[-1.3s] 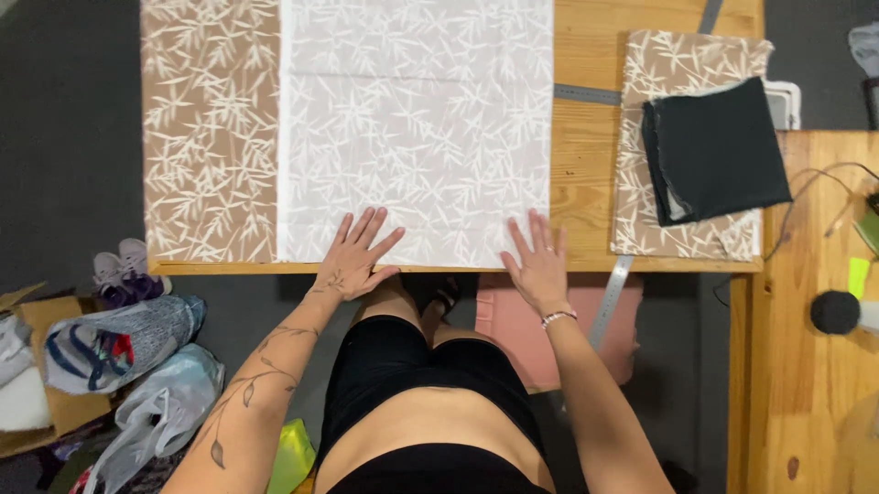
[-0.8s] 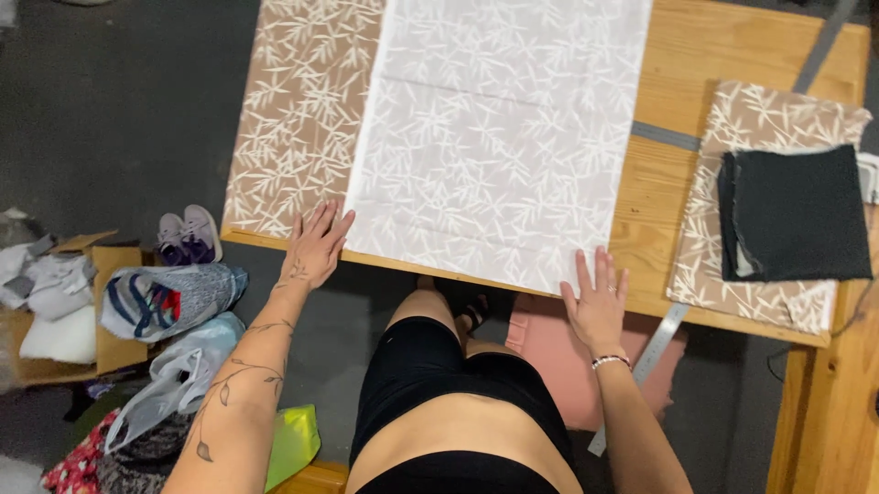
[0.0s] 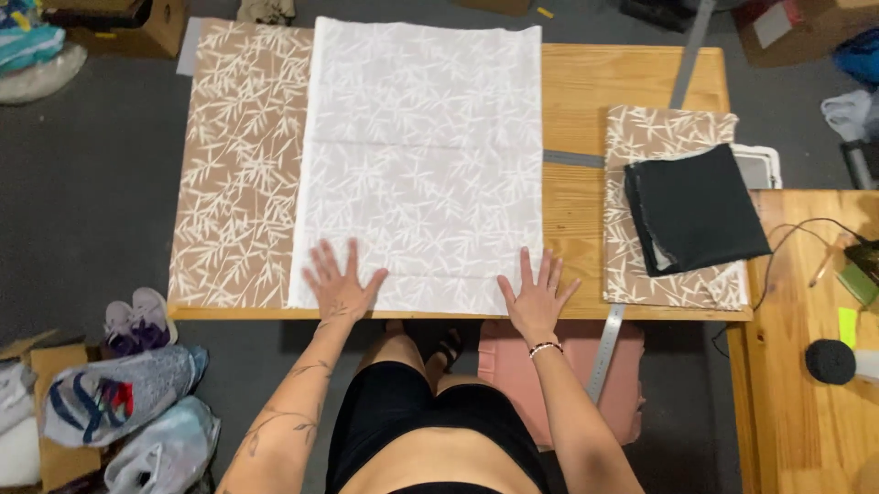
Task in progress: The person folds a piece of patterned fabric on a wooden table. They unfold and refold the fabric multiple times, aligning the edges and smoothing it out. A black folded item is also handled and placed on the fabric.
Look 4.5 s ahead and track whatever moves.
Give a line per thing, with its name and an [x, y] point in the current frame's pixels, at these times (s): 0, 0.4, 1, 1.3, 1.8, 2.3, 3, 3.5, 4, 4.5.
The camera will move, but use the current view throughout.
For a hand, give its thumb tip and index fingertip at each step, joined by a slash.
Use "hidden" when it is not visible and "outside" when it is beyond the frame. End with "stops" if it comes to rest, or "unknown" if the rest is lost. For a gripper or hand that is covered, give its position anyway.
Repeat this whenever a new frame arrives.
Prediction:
beige leaf-patterned fabric with pale reverse side: [378, 167] [376, 173] [377, 169] [378, 158] [396, 127] [400, 122] [397, 121] [381, 168] stops
left hand: [387, 273]/[355, 244] [438, 272]/[447, 246] [453, 221]/[459, 194] [496, 196]/[508, 168] [505, 187]/[536, 171] [529, 132]/[557, 108] [485, 167]/[485, 127] [449, 243]/[438, 205] [510, 312]/[503, 255] [502, 307]/[508, 301]
right hand: [498, 281]/[523, 254] [445, 267]/[448, 238] [469, 222]/[487, 190] [477, 214]/[509, 192] [499, 192]/[520, 176] [501, 247]/[543, 241] [557, 295]/[586, 302] [596, 323]/[615, 335] [583, 279]/[588, 273] [535, 169]/[557, 150]

